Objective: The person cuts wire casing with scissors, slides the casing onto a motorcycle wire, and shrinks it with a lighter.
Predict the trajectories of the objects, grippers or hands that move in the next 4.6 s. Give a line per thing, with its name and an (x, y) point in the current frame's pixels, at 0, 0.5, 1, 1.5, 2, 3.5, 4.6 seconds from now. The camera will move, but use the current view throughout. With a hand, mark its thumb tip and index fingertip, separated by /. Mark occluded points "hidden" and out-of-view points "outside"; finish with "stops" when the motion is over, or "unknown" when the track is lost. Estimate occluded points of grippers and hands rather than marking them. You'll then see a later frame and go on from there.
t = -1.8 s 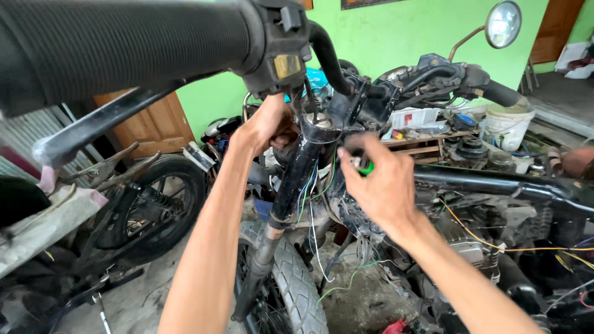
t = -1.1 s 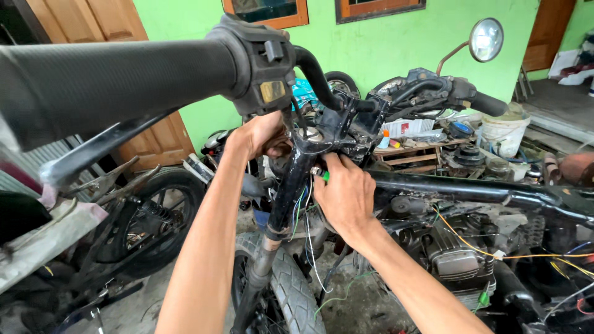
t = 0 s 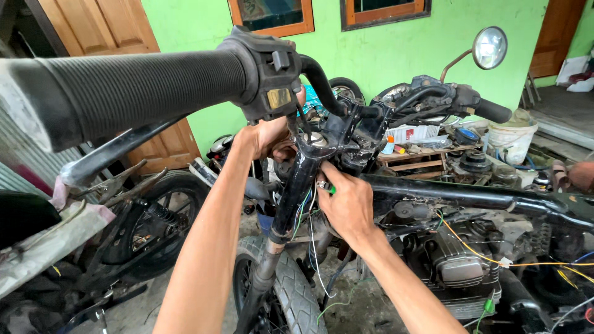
green lighter: (329, 187) (335, 210) (348, 239) (345, 252) (396, 255) (339, 220) (354, 229)
left hand: (301, 97)/(305, 130) (300, 117)/(301, 139) (307, 128)/(296, 123) (314, 125)/(315, 126) (309, 200)/(300, 202) (304, 249)/(304, 249) (319, 258)/(320, 253)
right hand: (318, 176)/(316, 167) (320, 210)/(323, 203) (333, 233)/(330, 228) (326, 254)/(323, 249) (367, 236)/(368, 252) (313, 228)/(318, 223) (329, 238)/(331, 237)

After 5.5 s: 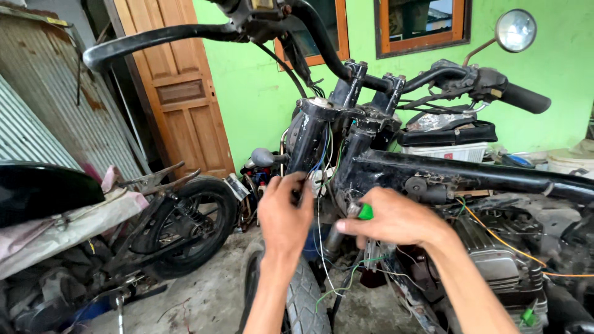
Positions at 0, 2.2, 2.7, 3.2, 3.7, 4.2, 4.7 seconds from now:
green lighter: (363, 212) (397, 159) (405, 153) (393, 167) (373, 181) (392, 175) (467, 142)
thin green wire: (354, 271) (354, 271) (354, 271) (354, 271) (369, 256) (337, 225) (311, 186)
right hand: (344, 225)/(354, 235) (365, 155)/(375, 168) (374, 153)/(382, 162) (358, 166)/(374, 167) (349, 187)/(367, 204) (363, 183)/(373, 198) (421, 136)/(428, 163)

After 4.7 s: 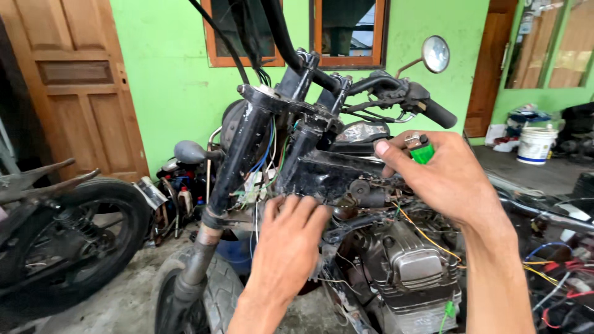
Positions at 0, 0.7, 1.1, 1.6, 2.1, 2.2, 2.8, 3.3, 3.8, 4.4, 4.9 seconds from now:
green lighter: (421, 150) (348, 199) (337, 203) (343, 203) (359, 199) (366, 200) (433, 196) (407, 269) (420, 243) (414, 243) (415, 242)
thin green wire: (252, 193) (320, 211) (308, 211) (309, 221) (332, 217) (340, 218) (372, 231) (369, 248) (378, 231) (387, 224) (388, 223)
left hand: (310, 224)/(323, 213) (315, 209)/(313, 204) (300, 208)/(305, 205) (304, 224)/(311, 210) (328, 223)/(330, 216) (335, 222)/(336, 216) (378, 236)/(376, 232) (373, 268)/(368, 241) (362, 249)/(362, 236) (375, 220)/(377, 208) (380, 220)/(381, 222)
right hand: (378, 141)/(382, 170) (325, 219)/(326, 217) (321, 220)/(321, 222) (324, 218)/(319, 219) (340, 221)/(337, 220) (348, 220)/(346, 218) (421, 219)/(421, 218) (380, 267)/(377, 268) (401, 233)/(400, 234) (400, 232)/(395, 220) (401, 232)/(397, 222)

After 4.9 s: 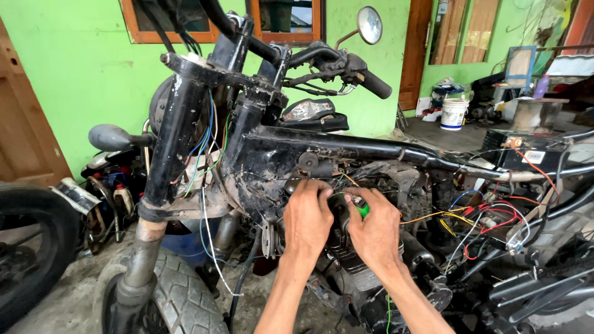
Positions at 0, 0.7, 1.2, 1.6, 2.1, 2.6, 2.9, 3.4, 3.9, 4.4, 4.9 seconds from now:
green lighter: (361, 208) (359, 203) (358, 204) (374, 204) (380, 221) (381, 236) (370, 262) (343, 301) (347, 302) stops
thin green wire: (337, 194) (330, 194) (315, 205) (317, 207) (335, 225) (343, 241) (331, 262) (300, 288) (306, 287) stops
left hand: (329, 191)/(329, 193) (314, 195)/(327, 190) (265, 213)/(278, 210) (269, 220)/(275, 218) (323, 231)/(317, 216) (332, 241)/(336, 241) (324, 262)/(322, 263) (303, 298)/(300, 307) (303, 296)/(303, 300) stops
right hand: (349, 200)/(344, 191) (344, 196)/(341, 190) (345, 196)/(342, 191) (346, 202)/(344, 199) (347, 225)/(345, 231) (347, 242)/(353, 256) (336, 264)/(337, 273) (317, 299)/(316, 303) (319, 299)/(319, 302) stops

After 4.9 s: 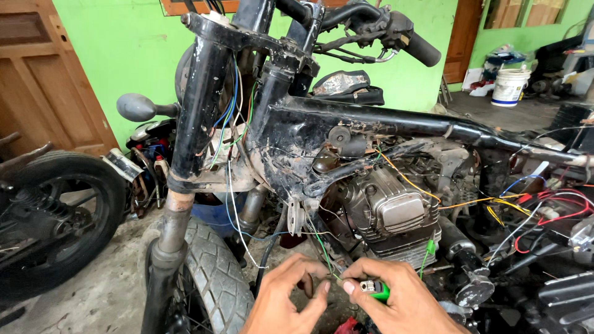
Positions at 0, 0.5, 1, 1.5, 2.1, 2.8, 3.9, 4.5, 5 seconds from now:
green lighter: (377, 290) (377, 290) (381, 285) (395, 270) (388, 274) (376, 273) (373, 278) (377, 280) (382, 280)
thin green wire: (332, 271) (332, 270) (334, 265) (346, 264) (345, 264) (337, 262) (333, 265) (337, 263) (339, 261)
left hand: (328, 282)/(326, 281) (327, 273)/(325, 282) (330, 279)/(327, 268) (343, 272)/(340, 268) (338, 267)/(337, 271) (334, 272)/(332, 270) (333, 273)/(332, 283) (335, 279)/(332, 285) (338, 271)/(337, 280)
right hand: (347, 285)/(346, 285) (347, 285)/(345, 285) (348, 280)/(346, 285) (359, 275)/(358, 286) (357, 275)/(353, 283) (344, 270)/(344, 276) (344, 277)/(345, 281) (347, 276)/(347, 277) (358, 275)/(357, 274)

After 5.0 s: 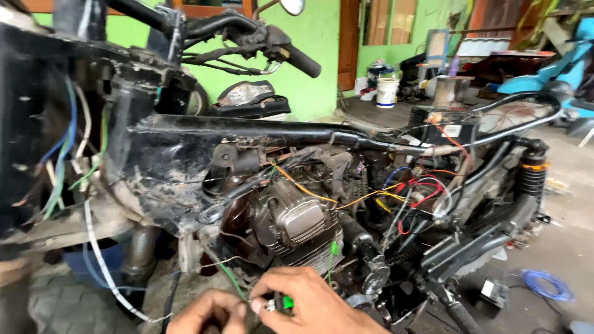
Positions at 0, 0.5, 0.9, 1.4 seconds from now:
thin green wire: (239, 291) (241, 300) (240, 298) (228, 301)
left hand: (244, 300)/(243, 311) (243, 311)/(241, 317) (242, 311)/(240, 314) (227, 317)/(220, 318)

